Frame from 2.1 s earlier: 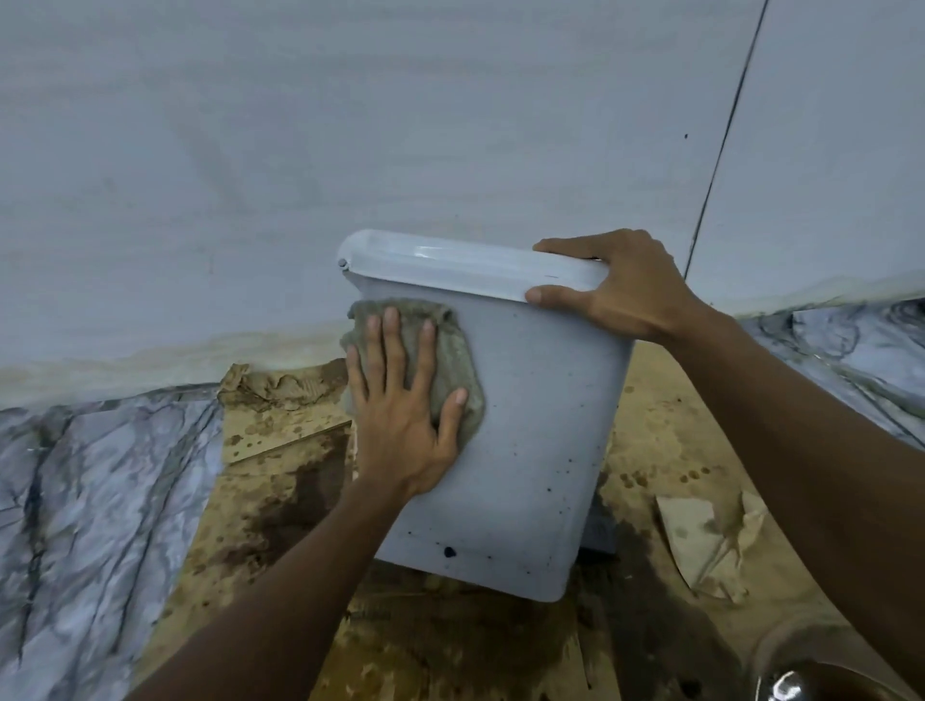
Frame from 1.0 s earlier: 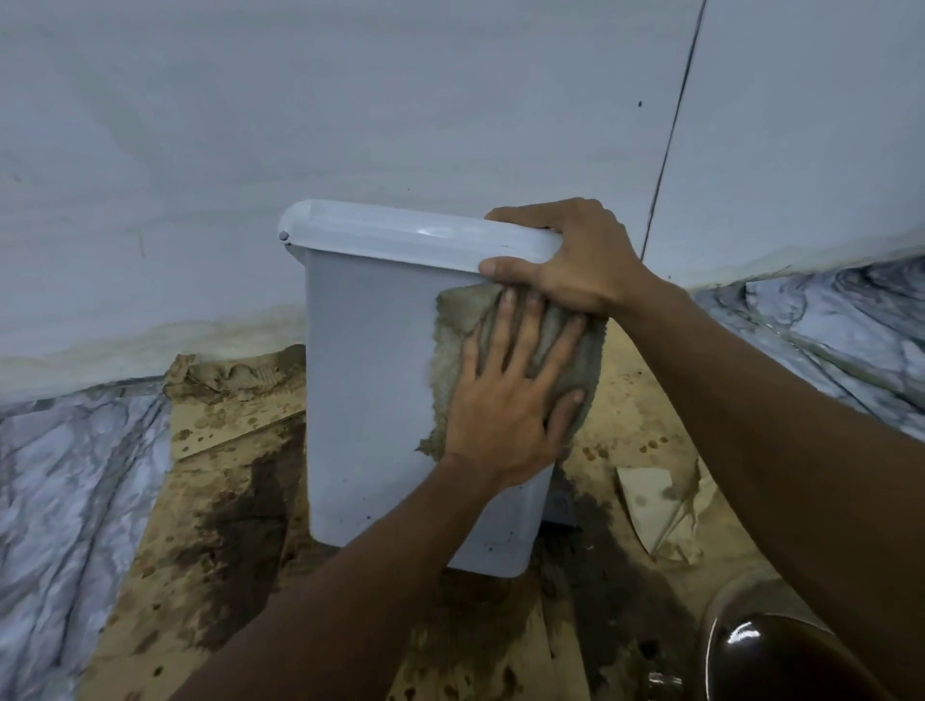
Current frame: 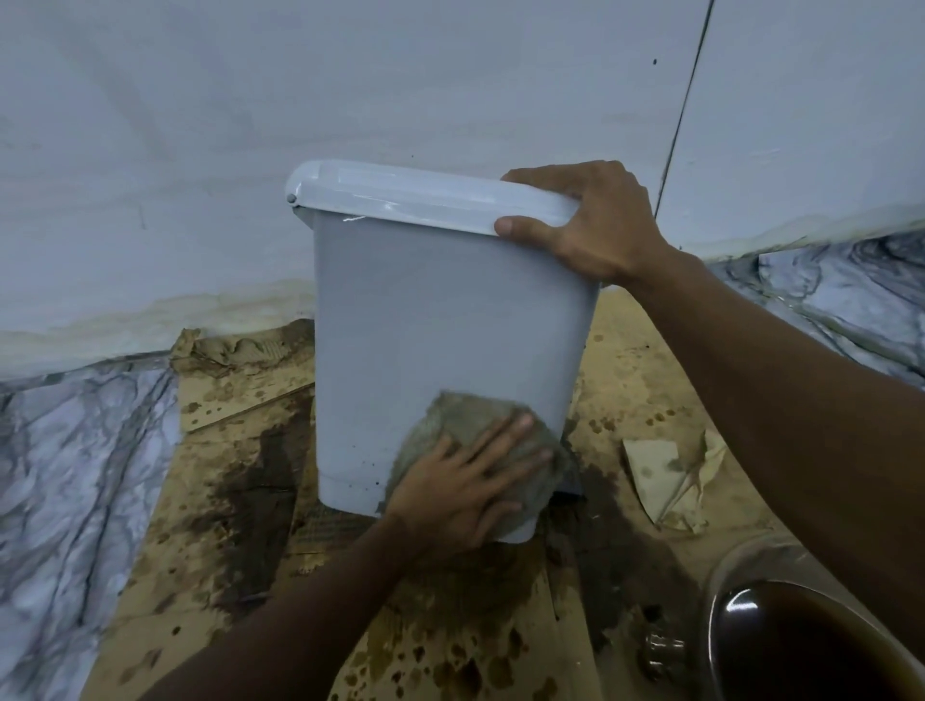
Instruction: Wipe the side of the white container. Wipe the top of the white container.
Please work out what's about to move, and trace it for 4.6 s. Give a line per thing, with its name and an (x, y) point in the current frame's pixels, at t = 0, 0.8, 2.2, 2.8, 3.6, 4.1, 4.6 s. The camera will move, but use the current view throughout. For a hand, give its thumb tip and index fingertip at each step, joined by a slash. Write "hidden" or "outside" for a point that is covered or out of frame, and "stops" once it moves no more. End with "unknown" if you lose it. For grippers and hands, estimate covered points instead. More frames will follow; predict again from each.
white plastic pedal bin: (445, 350) (448, 351) (444, 355) (442, 352) (440, 362) (444, 373) (417, 427)
grey-green cleaning cloth: (480, 463) (389, 368) (371, 387) (484, 345) (382, 301) (356, 223) (387, 325)
left hand: (521, 498)/(541, 434) (432, 357)/(378, 308) (387, 367)/(316, 350) (550, 359)/(520, 286) (394, 267)/(328, 235) (407, 183)/(408, 180) (458, 326)/(469, 249)
right hand: (497, 206)/(500, 179) (500, 205)/(502, 179) (493, 207)/(499, 178) (499, 210)/(502, 180) (496, 219)/(502, 180) (494, 250)/(500, 197) (502, 401)/(521, 252)

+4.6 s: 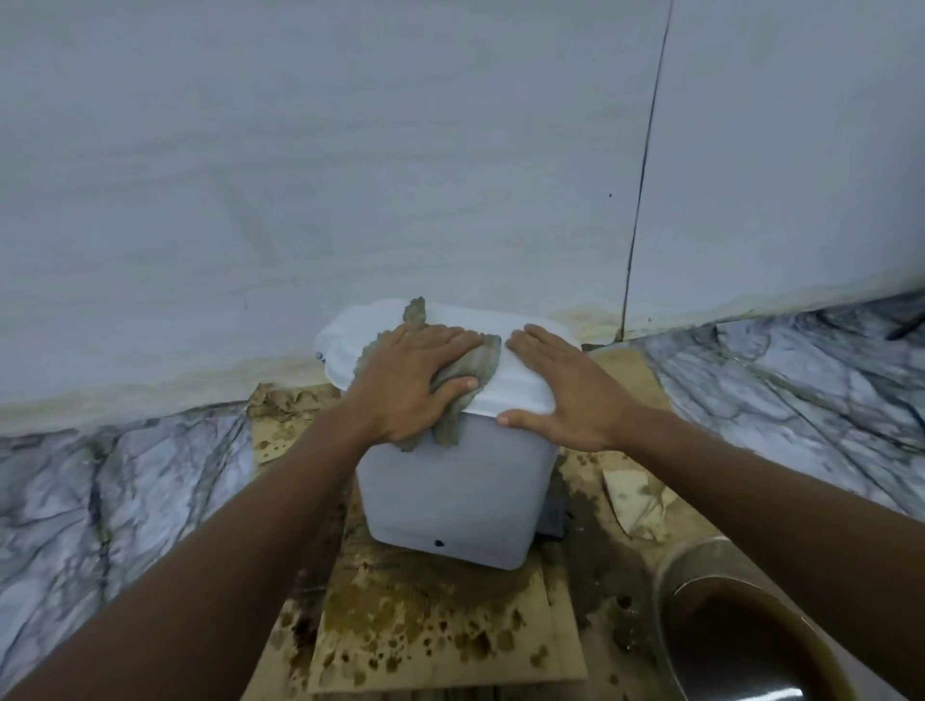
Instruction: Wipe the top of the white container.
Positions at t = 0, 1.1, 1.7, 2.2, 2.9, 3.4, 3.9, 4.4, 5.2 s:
white plastic pedal bin: (452, 431) (447, 449) (442, 442) (445, 445) (436, 444) (411, 443) (437, 451) (456, 437) (438, 436)
grey-green cleaning cloth: (437, 373) (425, 393) (421, 409) (449, 399) (499, 404) (470, 414) (516, 442) (501, 415) (478, 395)
left hand: (476, 373)/(481, 332) (465, 397)/(456, 339) (386, 330)/(386, 306) (350, 330)/(367, 314) (365, 358)/(374, 338) (350, 365)/(351, 351) (402, 386)/(404, 368) (400, 352)/(405, 340) (414, 350)/(404, 332)
right hand: (499, 412)/(512, 333) (495, 435)/(518, 344) (405, 388)/(423, 315) (417, 392)/(420, 335) (487, 402)/(477, 344) (451, 421)/(445, 352) (506, 452)/(509, 375) (484, 417)/(494, 351) (459, 382)/(474, 338)

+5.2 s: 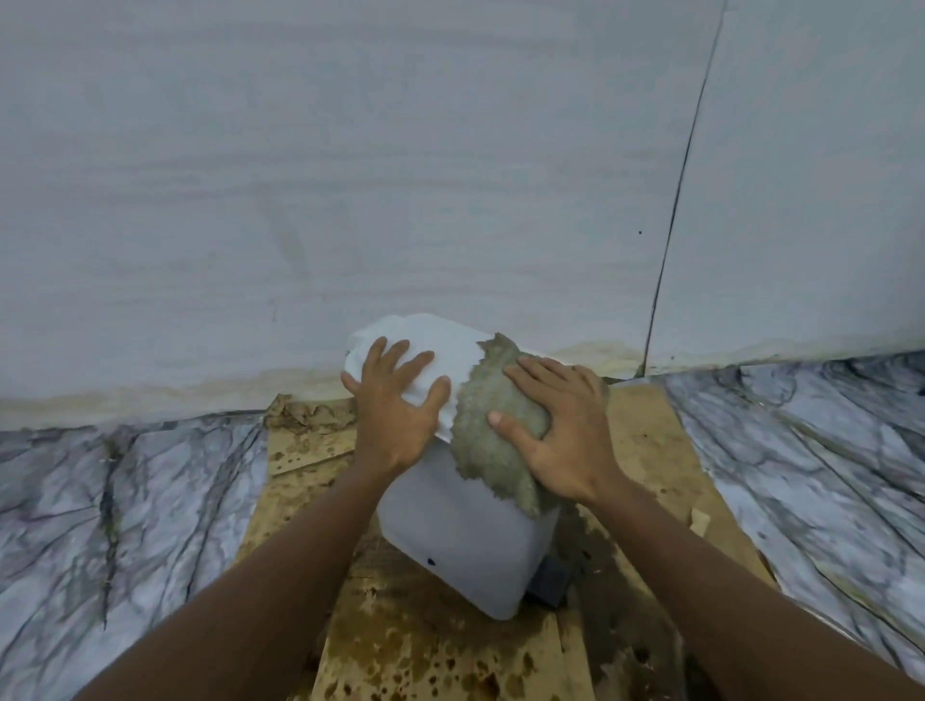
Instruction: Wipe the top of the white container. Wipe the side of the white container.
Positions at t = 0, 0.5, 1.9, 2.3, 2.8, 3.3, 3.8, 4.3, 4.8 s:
white plastic pedal bin: (465, 463) (433, 488) (455, 475) (445, 485) (451, 496) (449, 486) (455, 497) (444, 449) (455, 414)
grey-green cleaning cloth: (509, 423) (454, 469) (439, 438) (438, 458) (470, 452) (429, 415) (433, 467) (418, 376) (438, 380)
left hand: (447, 375)/(436, 355) (396, 379)/(401, 353) (439, 356)/(444, 329) (401, 357)/(404, 330) (493, 444)/(486, 386) (441, 398)/(440, 352) (459, 463)/(437, 398) (421, 364)/(390, 313) (463, 387)/(426, 337)
right hand: (492, 409)/(507, 366) (441, 474)/(444, 398) (433, 439)/(457, 384) (416, 441)/(429, 383) (488, 431)/(492, 380) (476, 490)/(468, 365) (481, 525)/(489, 390) (456, 367)/(457, 322) (478, 298)/(482, 287)

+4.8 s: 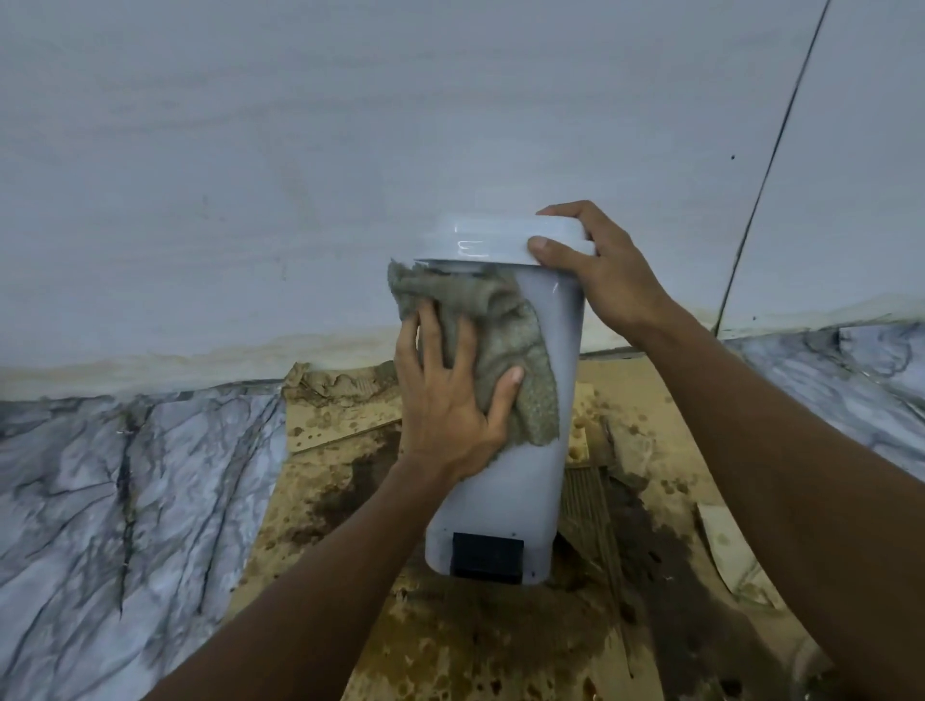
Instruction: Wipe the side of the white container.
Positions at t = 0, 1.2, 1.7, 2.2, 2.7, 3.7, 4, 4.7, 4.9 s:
white plastic pedal bin: (502, 397) (493, 396) (501, 390) (507, 387) (493, 388) (492, 392) (480, 391) (476, 391) (485, 390)
grey-green cleaning cloth: (480, 354) (479, 408) (474, 456) (474, 459) (468, 432) (488, 393) (513, 470) (489, 400) (504, 463)
left hand: (513, 363)/(463, 297) (514, 414)/(473, 336) (487, 501)/(505, 431) (481, 441)/(424, 378) (484, 397)/(408, 342) (543, 410)/(492, 310) (560, 538)/(560, 456) (538, 441)/(516, 332) (528, 526)/(545, 421)
right hand: (536, 241)/(539, 226) (528, 242)/(535, 225) (536, 240)/(543, 224) (541, 238)/(548, 221) (520, 240)/(531, 225) (521, 242)/(533, 225) (495, 243)/(513, 225) (490, 240)/(508, 222) (507, 240)/(524, 224)

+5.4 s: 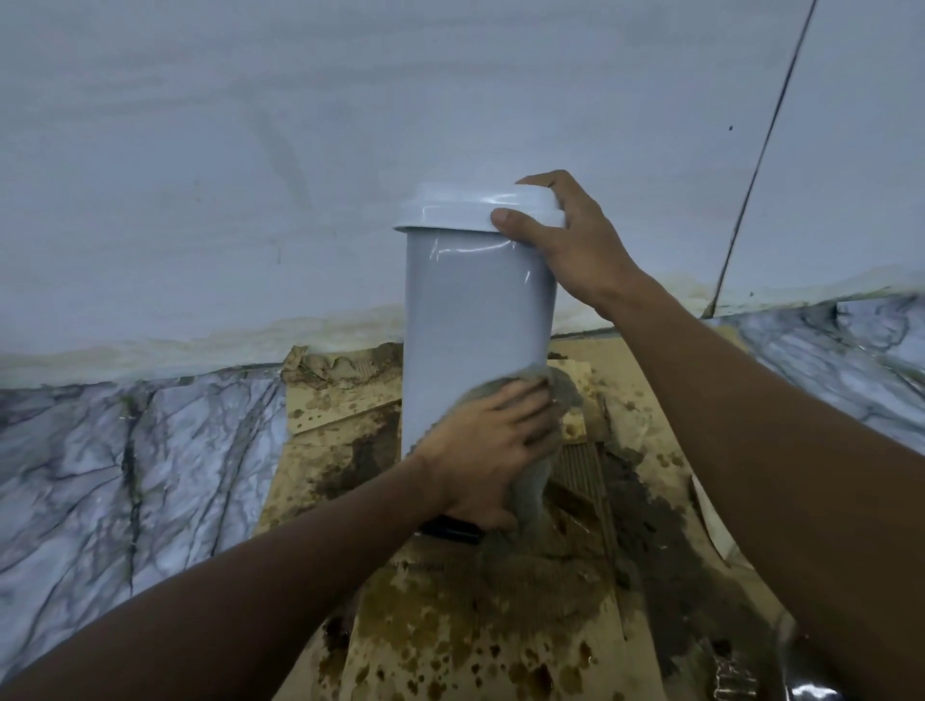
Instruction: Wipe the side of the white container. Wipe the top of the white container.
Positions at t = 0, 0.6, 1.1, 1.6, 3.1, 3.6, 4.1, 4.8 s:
white plastic pedal bin: (476, 361) (478, 365) (485, 374) (483, 399) (478, 495) (472, 496) (475, 494) (483, 480)
grey-green cleaning cloth: (517, 445) (475, 367) (475, 400) (497, 393) (445, 422) (421, 435) (414, 438) (435, 447)
left hand: (526, 523)/(559, 426) (521, 378)/(449, 282) (508, 410)/(480, 329) (554, 412)/(519, 325) (481, 461)/(476, 353) (470, 468)/(448, 346) (449, 488)/(438, 348) (469, 480)/(465, 349)
right hand: (495, 207)/(513, 189) (498, 207)/(515, 191) (519, 216)/(530, 200) (505, 254)/(523, 227) (483, 533)/(547, 345) (476, 524)/(538, 356) (488, 534)/(519, 355) (516, 522)/(522, 343)

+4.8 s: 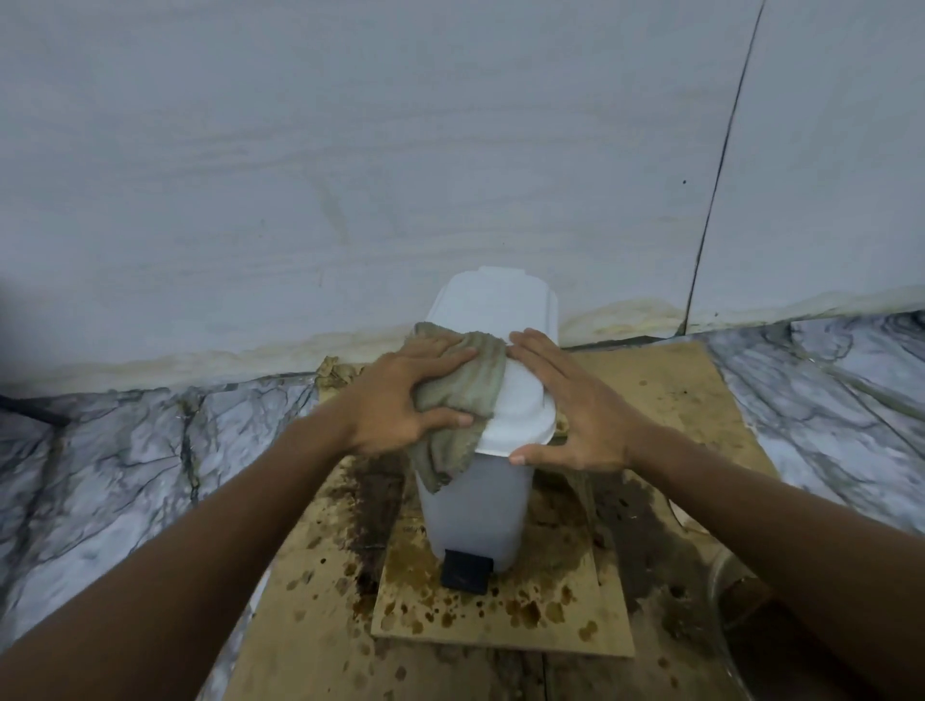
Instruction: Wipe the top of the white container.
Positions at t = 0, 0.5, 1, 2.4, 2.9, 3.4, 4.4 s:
white plastic pedal bin: (486, 428) (487, 432) (483, 435) (503, 433) (481, 437) (469, 421) (465, 430)
grey-green cleaning cloth: (455, 402) (468, 406) (488, 414) (544, 405) (499, 401) (499, 391) (499, 409)
left hand: (476, 418)/(474, 342) (510, 420)/(481, 335) (504, 426)/(486, 342) (461, 414)/(449, 359) (455, 409)/(445, 334) (441, 409)/(434, 339) (426, 424)/(427, 347)
right hand: (506, 450)/(512, 340) (505, 425)/(517, 337) (486, 394)/(499, 325) (551, 387)/(547, 341) (478, 422)/(479, 342) (478, 392)/(519, 343) (480, 434)/(532, 372)

